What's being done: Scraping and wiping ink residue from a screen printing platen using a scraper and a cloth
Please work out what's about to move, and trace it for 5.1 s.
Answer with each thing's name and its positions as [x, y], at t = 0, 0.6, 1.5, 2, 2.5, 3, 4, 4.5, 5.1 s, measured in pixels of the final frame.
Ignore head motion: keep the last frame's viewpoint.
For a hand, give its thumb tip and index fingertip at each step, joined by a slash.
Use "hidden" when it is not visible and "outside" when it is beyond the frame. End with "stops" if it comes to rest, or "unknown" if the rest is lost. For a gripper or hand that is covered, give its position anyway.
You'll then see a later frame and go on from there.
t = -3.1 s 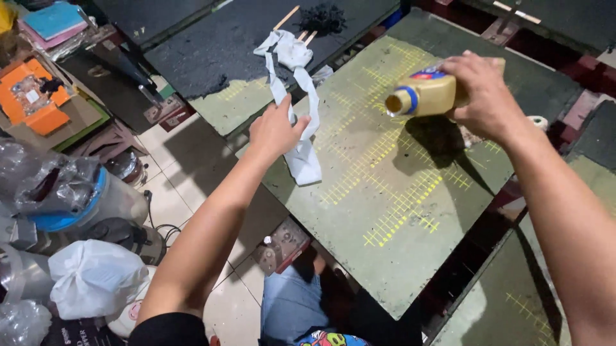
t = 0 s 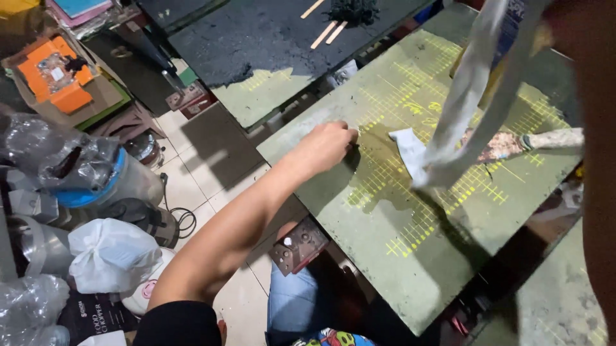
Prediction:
white cloth rag: [448, 135] [399, 176] [394, 180] [391, 107] [355, 162] [325, 109] [427, 43] [375, 145] [280, 143]
left hand: [349, 148]/[350, 143] [306, 58]/[307, 37] [323, 143]/[323, 123] [323, 137]/[319, 124] [310, 130]/[315, 119] [297, 126]/[296, 104] [305, 136]/[295, 110] [293, 142]/[304, 124] [198, 150]/[232, 120]
right hand: outside/[561, 3] [413, 234]/[383, 175] [382, 229]/[361, 197] [375, 126]/[388, 95] [344, 185]/[328, 167] [333, 124]/[310, 108] [413, 45]/[435, 32] [365, 172]/[358, 146] [272, 172]/[258, 153]

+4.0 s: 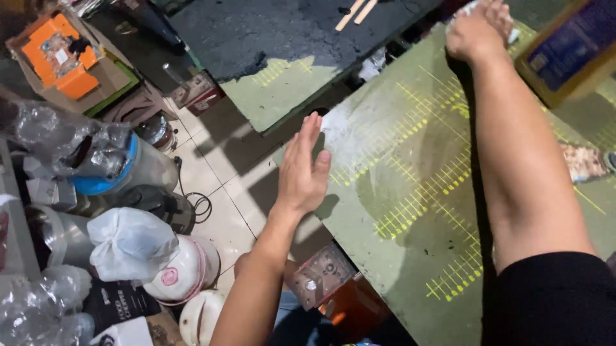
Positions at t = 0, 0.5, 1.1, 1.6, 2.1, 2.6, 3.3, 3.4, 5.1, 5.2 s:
white cloth rag: [478, 17] [413, 161] [296, 154] [371, 199] [389, 200] [431, 230] [444, 200] [500, 236] [385, 177] [370, 169]
left hand: [327, 153]/[314, 115] [312, 167]/[325, 134] [200, 170]/[239, 128] [275, 143]/[293, 116] [351, 141]/[334, 118] [360, 168]/[349, 131] [360, 178]/[350, 138] [360, 194]/[357, 155] [284, 206]/[332, 160] [273, 206]/[321, 162]
right hand: [461, 20]/[490, 2] [399, 196]/[390, 158] [286, 189]/[270, 163] [348, 240]/[324, 207] [367, 233]/[352, 196] [410, 274]/[404, 232] [433, 232]/[428, 230] [471, 274]/[456, 227] [330, 210]/[317, 182] [312, 205]/[308, 186]

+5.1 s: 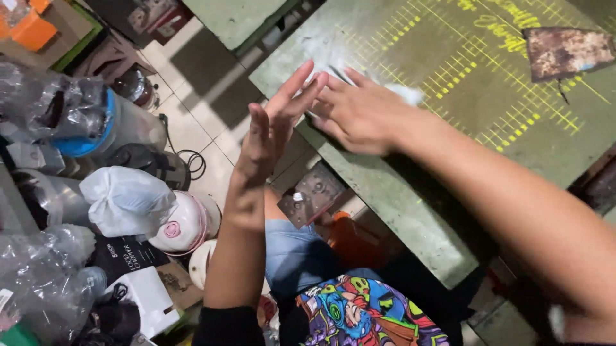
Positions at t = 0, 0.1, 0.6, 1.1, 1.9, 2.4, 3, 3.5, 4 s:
white cloth rag: [371, 88] [355, 81] [424, 217] [281, 58] [376, 137] outside outside outside [338, 138]
left hand: [255, 110]/[310, 66] [242, 112]/[297, 68] [220, 139]/[287, 98] [177, 129]/[239, 75] [212, 76]/[224, 18] [335, 75]/[328, 42] [358, 93]/[343, 38] [348, 93]/[333, 58] [341, 82]/[330, 44]
right hand: [314, 129]/[298, 104] [293, 126]/[290, 110] [403, 261]/[373, 223] [254, 100]/[241, 55] [349, 172]/[326, 139] outside outside outside [337, 175]/[316, 147]

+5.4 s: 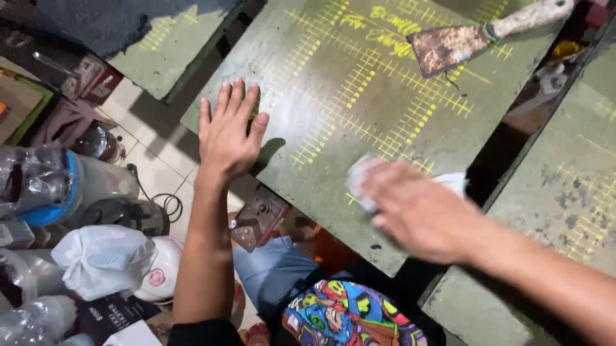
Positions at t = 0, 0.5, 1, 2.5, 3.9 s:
white cloth rag: [385, 183] [344, 133] [339, 136] [433, 124] [432, 103]
left hand: [264, 112]/[255, 84] [269, 149]/[266, 107] [310, 197]/[308, 140] [396, 219]/[381, 162] [387, 212]/[378, 162]
right hand: [366, 216]/[359, 185] [354, 129]/[338, 112] [336, 172]/[328, 125] [454, 105]/[440, 87] [408, 112]/[430, 118]

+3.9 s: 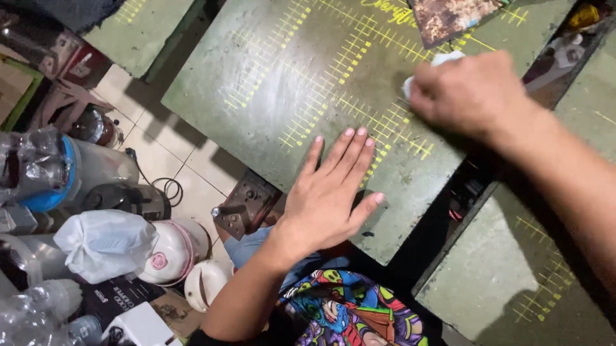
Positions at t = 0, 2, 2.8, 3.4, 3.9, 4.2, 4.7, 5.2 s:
white cloth rag: [433, 73] [344, 129] [346, 133] [343, 137] [340, 137] [334, 148] [203, 111] [221, 92]
rusty metal scraper with pale handle: [457, 14] [474, 26] [445, 65] [435, 90] [454, 55] [447, 102] [386, 149] [332, 219]
left hand: [381, 195]/[372, 141] [368, 167]/[362, 128] [361, 175]/[363, 135] [354, 172]/[358, 134] [348, 176]/[353, 143] [339, 174]/[341, 152] [201, 115]/[201, 92] [221, 98]/[218, 75]
right hand: [407, 85]/[431, 90] outside outside outside/[447, 2] [450, 14]/[434, 43] [445, 6]/[433, 24] [395, 27]/[381, 54] [323, 103]/[332, 107]

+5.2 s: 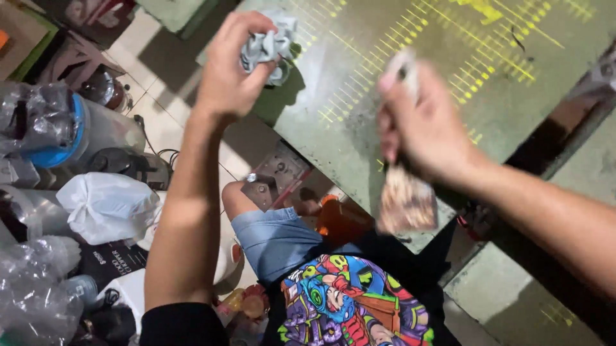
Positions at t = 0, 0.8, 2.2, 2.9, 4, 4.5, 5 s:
white cloth rag: [269, 50] [329, 150] [216, 43] [219, 40] [253, 56] [266, 74] [331, 136]
rusty metal scraper with pale handle: [406, 178] [460, 56] [292, 101] [306, 137] [336, 167] [353, 161] [396, 200]
left hand: [267, 56]/[269, 31] [355, 177]/[356, 160] [263, 63]/[262, 42] [270, 68]/[263, 38] [267, 49]/[264, 40] [247, 42]/[248, 32] [317, 112]/[318, 102]
right hand: [384, 69]/[388, 77] outside [233, 5]/[247, 38] [229, 47]/[255, 63] [259, 87]/[272, 95] [284, 78]/[292, 79] [344, 101]/[352, 115]

